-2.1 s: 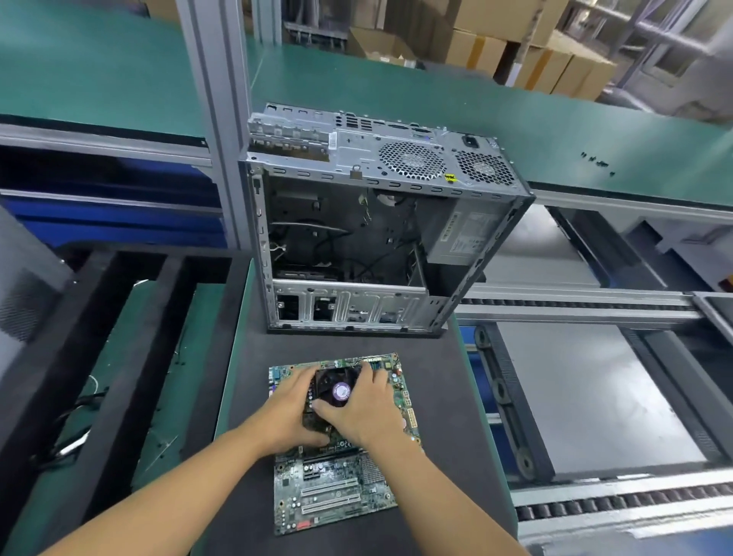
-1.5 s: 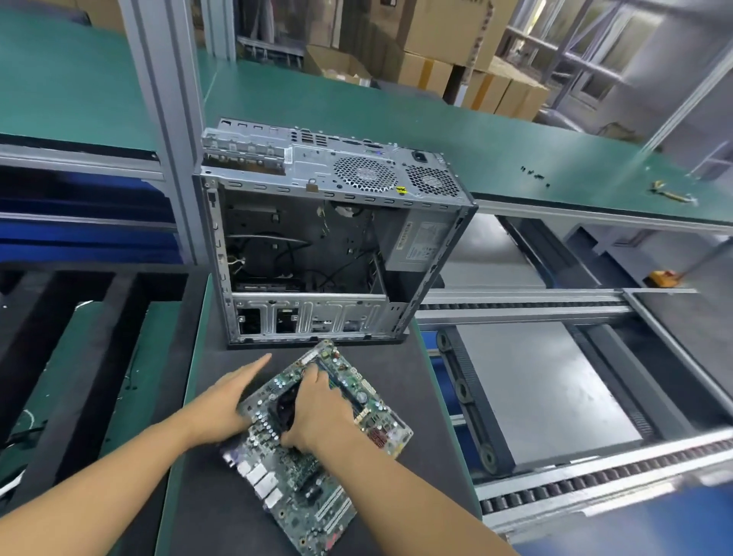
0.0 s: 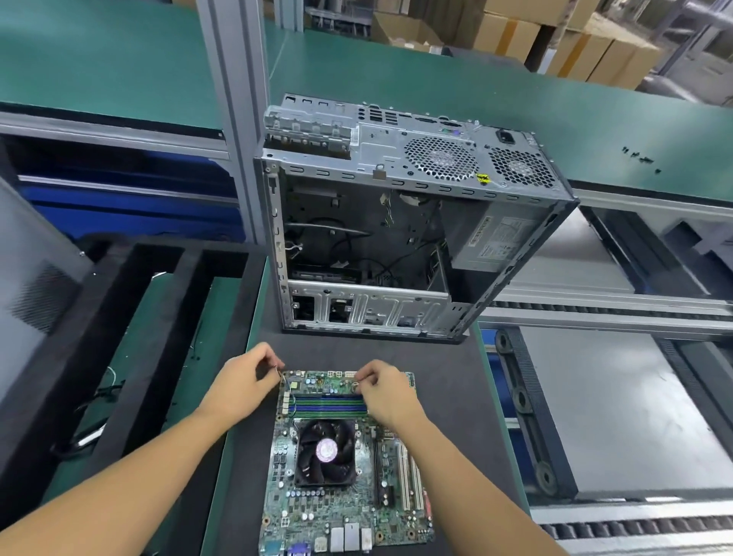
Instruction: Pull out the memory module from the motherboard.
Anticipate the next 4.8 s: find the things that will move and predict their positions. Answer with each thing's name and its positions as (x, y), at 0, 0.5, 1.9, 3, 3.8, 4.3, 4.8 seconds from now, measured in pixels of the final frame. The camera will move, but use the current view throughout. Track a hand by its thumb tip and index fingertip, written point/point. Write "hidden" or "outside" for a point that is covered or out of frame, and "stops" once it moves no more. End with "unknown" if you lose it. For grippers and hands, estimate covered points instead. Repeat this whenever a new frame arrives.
green memory module: (326, 398) (326, 398) (329, 399) (330, 398) (320, 397) (317, 394) (288, 369)
left hand: (276, 371)/(272, 371) (231, 402)/(216, 423) (287, 390)/(281, 399) (274, 388)/(272, 388) (282, 391)/(282, 401) (282, 393)/(283, 402) (237, 377)/(251, 385)
right hand: (366, 382)/(356, 382) (384, 392)/(367, 394) (379, 395)/(375, 408) (378, 397)/(378, 407) (356, 384)/(353, 388) (333, 387)/(330, 389) (288, 374)/(287, 373)

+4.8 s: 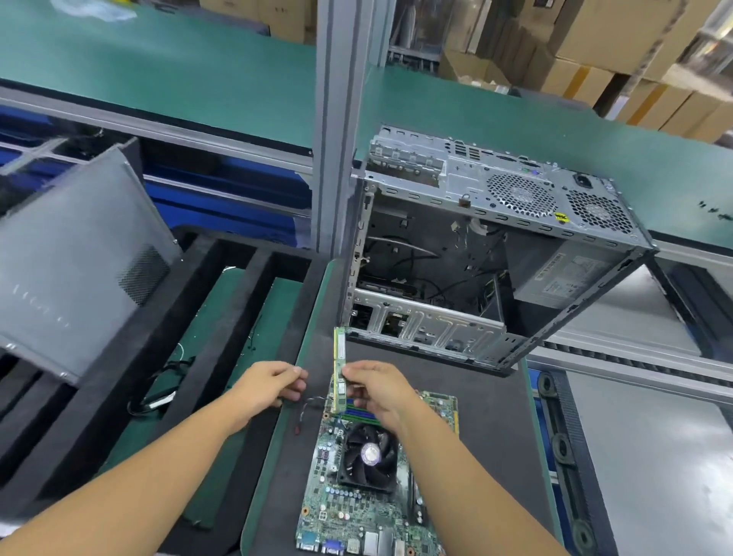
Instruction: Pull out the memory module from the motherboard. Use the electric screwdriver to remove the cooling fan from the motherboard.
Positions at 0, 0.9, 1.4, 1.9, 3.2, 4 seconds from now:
green motherboard with black cooling fan: (383, 475) (383, 475) (383, 475) (379, 470) hidden (346, 458)
green memory module: (339, 370) (281, 395) (280, 372) (277, 391) stops
left hand: (295, 370)/(306, 379) (239, 412)/(249, 401) (290, 391)/(296, 393) (336, 463)/(343, 420) outside outside
right hand: (341, 374)/(340, 373) (287, 397)/(290, 392) (337, 375)/(329, 379) (338, 500)/(364, 417) outside outside

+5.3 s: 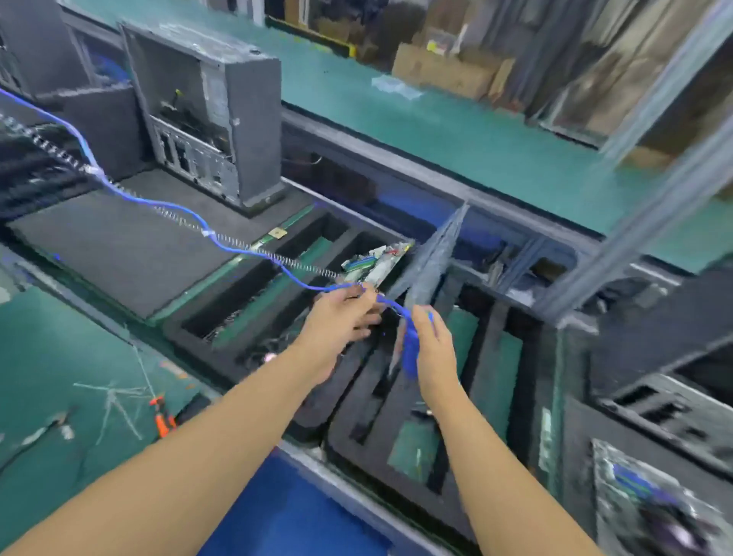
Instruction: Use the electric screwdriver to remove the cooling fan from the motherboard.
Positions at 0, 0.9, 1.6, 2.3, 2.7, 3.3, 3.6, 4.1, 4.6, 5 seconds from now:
blue electric screwdriver: (410, 347) outside outside outside outside outside outside outside outside outside
left hand: (375, 293)/(381, 296) (662, 555)/(635, 477) outside/(640, 489) (593, 530)/(566, 448) (600, 539)/(581, 471) (589, 528)/(583, 481) stops
right hand: (407, 310)/(407, 330) outside/(731, 479) (720, 439)/(699, 459) (674, 419)/(659, 440) (665, 420)/(649, 437) (655, 430)/(641, 442) (651, 429)/(638, 439) (651, 429)/(637, 439) (641, 434)/(629, 444) (654, 430)/(641, 442)

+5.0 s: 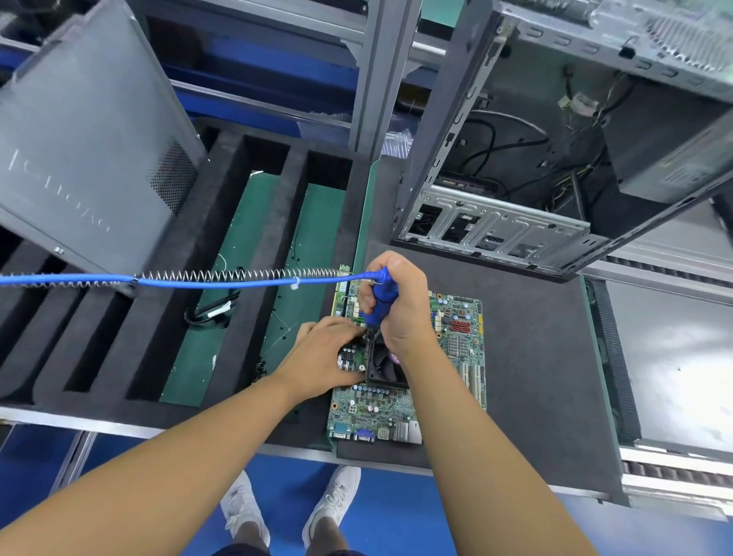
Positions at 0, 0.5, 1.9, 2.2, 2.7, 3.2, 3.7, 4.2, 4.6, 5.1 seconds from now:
blue electric screwdriver: (381, 298) (382, 297) (383, 304) (372, 301) (374, 302) (401, 297) (461, 340) (466, 356) stops
left hand: (363, 374)/(364, 329) (362, 375)/(363, 328) (363, 375)/(363, 329) (365, 376)/(364, 330) (364, 376)/(363, 330) (365, 377)/(366, 332) (392, 377)/(358, 324) (418, 389)/(421, 353) (419, 391)/(427, 356) (416, 385)/(428, 359)
right hand: (381, 262)/(370, 281) (380, 262)/(370, 280) (378, 276)/(372, 296) (363, 269)/(363, 294) (364, 275)/(364, 296) (391, 263)/(388, 286) (454, 304)/(450, 329) (463, 319)/(456, 344) (457, 321)/(451, 346) (463, 328)/(458, 346)

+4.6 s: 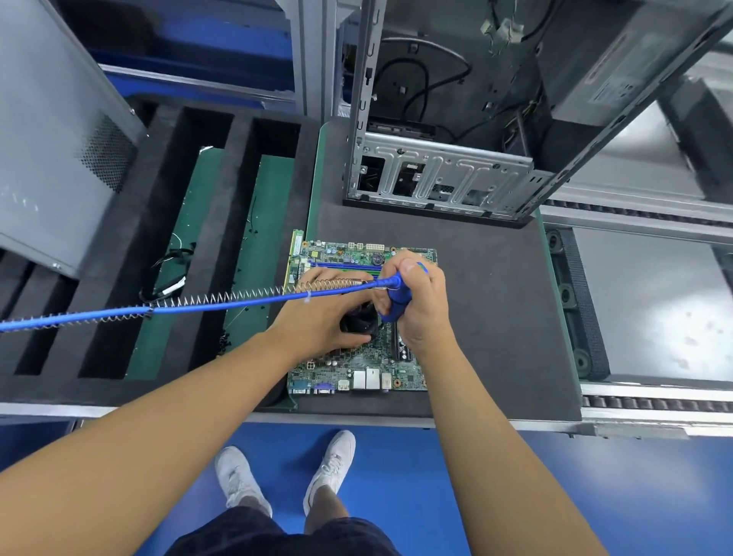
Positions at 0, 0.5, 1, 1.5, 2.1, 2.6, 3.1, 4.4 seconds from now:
blue electric screwdriver: (399, 296) (399, 299) (393, 296) (391, 297) (400, 255) (394, 258) stops
left hand: (371, 340)/(375, 304) (368, 335)/(378, 308) (368, 334)/(375, 311) (367, 337)/(374, 309) (381, 342)/(361, 278) (380, 341)/(362, 281) stops
right hand: (391, 261)/(389, 288) (397, 267)/(392, 285) (388, 264)/(387, 288) (380, 265)/(378, 288) (394, 221)/(390, 241) (389, 220)/(386, 244) (386, 225)/(386, 251) (387, 233)/(387, 252)

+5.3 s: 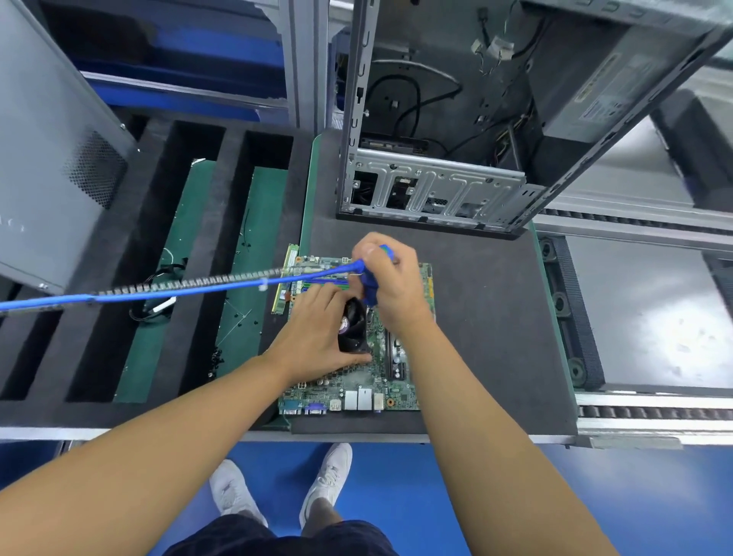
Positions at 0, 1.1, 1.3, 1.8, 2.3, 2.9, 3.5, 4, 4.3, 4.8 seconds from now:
blue electric screwdriver: (370, 279) (299, 310) (296, 307) (292, 306) (298, 308) (284, 319) (271, 314) (292, 316) stops
left hand: (374, 357)/(352, 301) (309, 354)/(304, 336) (309, 353)/(299, 344) (310, 347)/(299, 340) (309, 351)/(293, 346) (303, 351)/(297, 344) (288, 352)/(286, 343) (303, 355)/(294, 344) (312, 349)/(303, 342) (313, 348)/(308, 341)
right hand: (364, 252)/(365, 269) (292, 269)/(286, 290) (289, 265)/(282, 288) (284, 268)/(281, 290) (291, 268)/(286, 291) (270, 292)/(268, 311) (251, 296)/(257, 318) (276, 286)/(280, 308) (278, 285)/(292, 311) (269, 288)/(279, 313)

